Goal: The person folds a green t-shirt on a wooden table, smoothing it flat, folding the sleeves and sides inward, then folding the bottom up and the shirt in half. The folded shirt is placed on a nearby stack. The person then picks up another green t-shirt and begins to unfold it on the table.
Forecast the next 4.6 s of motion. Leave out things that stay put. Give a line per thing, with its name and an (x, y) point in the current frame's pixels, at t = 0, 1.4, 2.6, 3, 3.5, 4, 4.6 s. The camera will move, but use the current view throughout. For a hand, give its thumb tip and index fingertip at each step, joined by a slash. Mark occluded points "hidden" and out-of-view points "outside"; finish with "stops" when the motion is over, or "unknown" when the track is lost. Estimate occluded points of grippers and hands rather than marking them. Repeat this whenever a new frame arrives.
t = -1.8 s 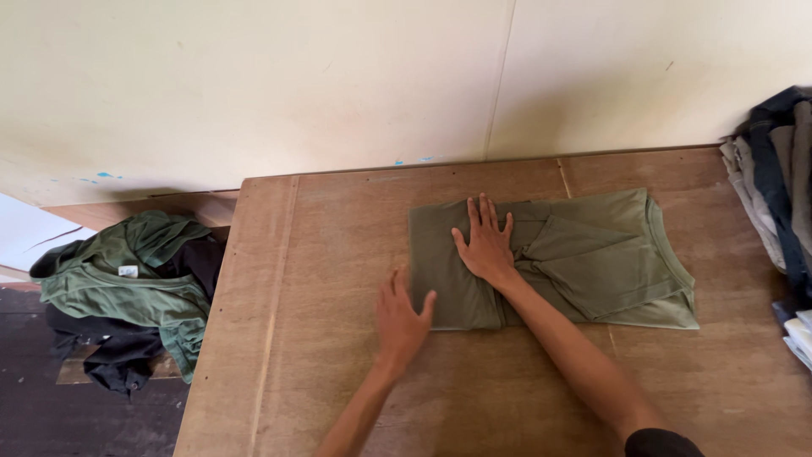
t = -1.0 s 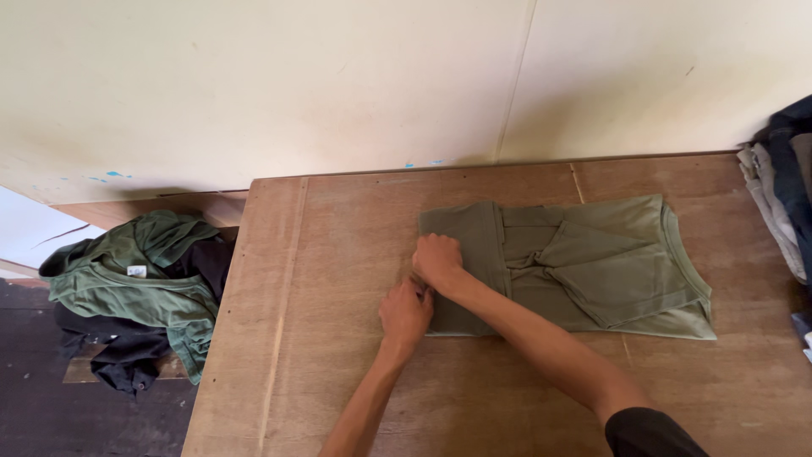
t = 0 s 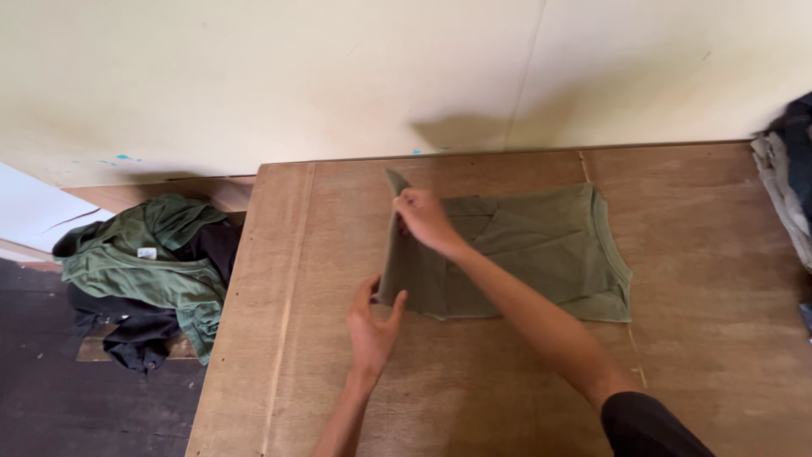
olive green t-shirt: (507, 254) (564, 249) stops
left hand: (402, 291)/(380, 272) (552, 314)/(560, 294) (510, 190)/(494, 194) (502, 192)/(485, 190) (553, 254)/(527, 218) (539, 269)/(503, 226) (541, 295)/(511, 251)
right hand: (396, 200)/(397, 213) (612, 217)/(615, 213) (537, 258)/(565, 220) (544, 258)/(574, 221) (560, 257)/(577, 224) (542, 218)/(574, 188) (554, 260)/(591, 220)

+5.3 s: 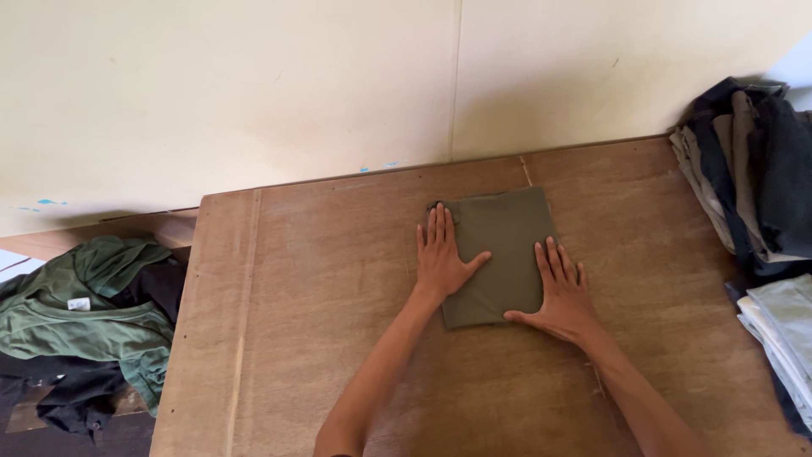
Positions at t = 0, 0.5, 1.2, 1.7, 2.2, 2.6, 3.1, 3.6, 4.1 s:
left hand: (488, 254)/(443, 208) (541, 296)/(520, 251) (483, 292)/(435, 250) (477, 225)/(427, 197) (462, 217)/(430, 193) (464, 223)/(431, 195) (498, 284)/(460, 245) (482, 213)/(439, 187) (501, 298)/(469, 256)
right hand: (505, 320)/(539, 241) (518, 309)/(540, 242) (510, 322)/(540, 239) (511, 324)/(540, 241) (461, 277)/(472, 236) (487, 220)/(508, 187) stops

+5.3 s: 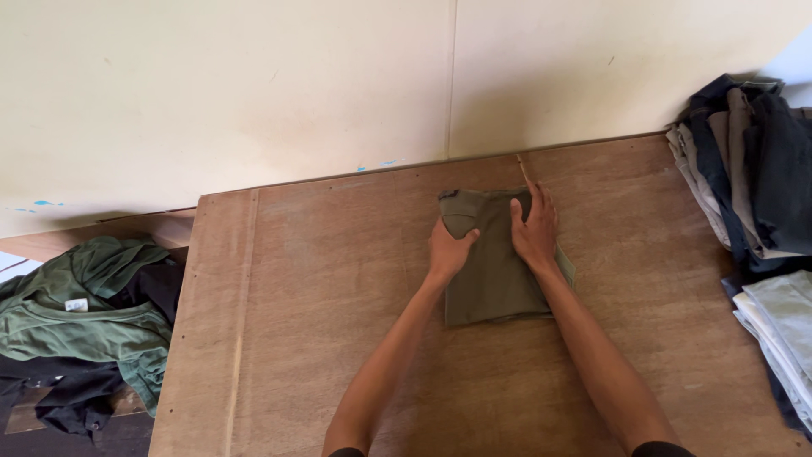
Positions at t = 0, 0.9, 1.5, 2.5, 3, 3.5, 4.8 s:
olive green t-shirt: (499, 256) (481, 206) (520, 252) (525, 258) (487, 255) (444, 248) (445, 253)
left hand: (476, 230)/(460, 214) (465, 231)/(473, 190) (510, 270)/(490, 229) (459, 221)/(436, 203) (424, 226)/(406, 201) (383, 223)/(359, 202) (438, 271)/(404, 240)
right hand: (515, 202)/(532, 181) (525, 187)/(473, 211) (587, 193)/(534, 191) (563, 221)/(566, 206) (522, 220)/(529, 201) (487, 212)/(493, 185) (440, 228)/(475, 185)

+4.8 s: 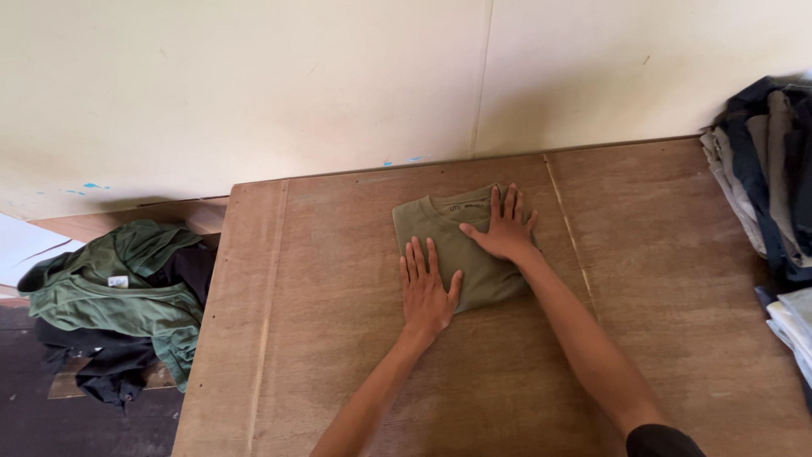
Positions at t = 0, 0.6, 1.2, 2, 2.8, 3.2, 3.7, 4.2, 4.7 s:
olive green t-shirt: (467, 250) (467, 250) (467, 250) (467, 250) (467, 250) (467, 250) (472, 258) (459, 251) (513, 215)
left hand: (459, 272)/(426, 239) (462, 274)/(427, 241) (454, 241)/(417, 214) (452, 234)/(413, 208) (457, 262)/(421, 231) (438, 268)/(396, 234) (417, 242)/(406, 246) (400, 237)/(396, 234) (436, 222)/(432, 214)
right hand: (462, 229)/(499, 188) (485, 267)/(528, 223) (485, 276)/(523, 228) (464, 281)/(480, 235) (463, 264)/(501, 204) (504, 238)/(538, 206) (518, 251)/(532, 251) (507, 241)/(507, 229) (567, 185)/(573, 164)

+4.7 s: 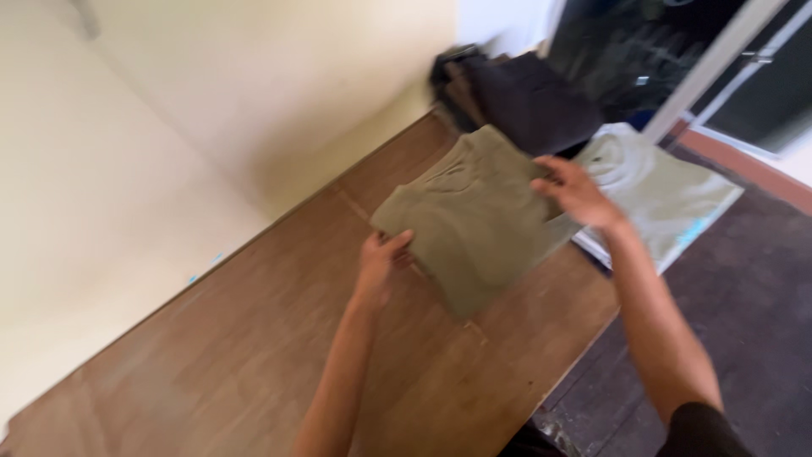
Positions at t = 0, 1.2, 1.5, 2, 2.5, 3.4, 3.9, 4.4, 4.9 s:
olive green t-shirt: (476, 222) (700, 248) (700, 248) (700, 248) hidden hidden hidden hidden hidden
dark green t-shirt: (67, 340) (67, 340) (67, 340) (67, 340) (67, 340) (67, 340) (359, 180) (338, 188) (441, 289)
left hand: (407, 231)/(404, 222) (515, 215)/(513, 209) (497, 213)/(497, 209) (472, 226)/(473, 223) (460, 231)/(462, 227) (366, 186)/(334, 186) (376, 200)/(369, 202) (362, 149)/(358, 144) (515, 249)/(510, 240)
right hand: (534, 183)/(538, 161) (640, 152)/(632, 147) (632, 176)/(595, 172) (585, 201)/(546, 199) (554, 208)/(516, 208) (535, 275)/(507, 273) (565, 317)/(530, 312) (537, 295)/(510, 291) (542, 263)/(511, 254)

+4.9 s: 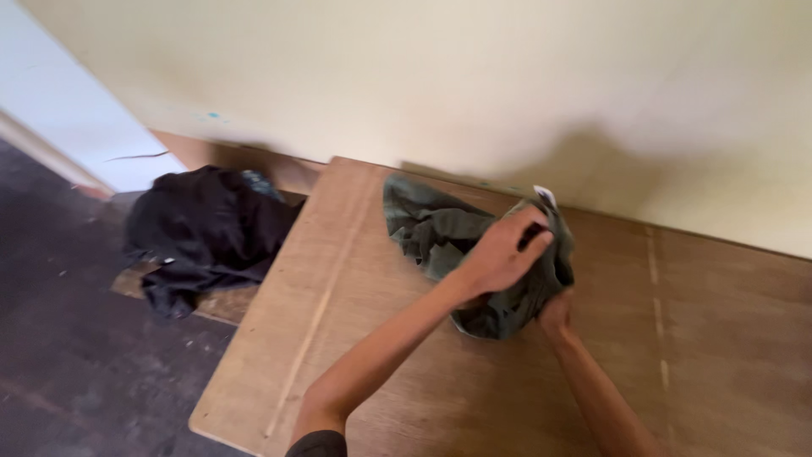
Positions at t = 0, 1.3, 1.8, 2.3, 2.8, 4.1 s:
dark green t-shirt: (482, 260) (470, 241) (479, 246) (475, 247) (481, 253) (515, 317)
left hand: (546, 237)/(541, 228) (455, 202)/(458, 172) (484, 199)/(476, 193) (468, 230)/(466, 211) (479, 223)/(478, 215) (483, 250)/(480, 224)
right hand: (570, 256)/(537, 244) (585, 222)/(566, 227) (562, 233)/(576, 189) (536, 229)/(533, 225) (507, 265)/(525, 192) (588, 233)/(574, 216)

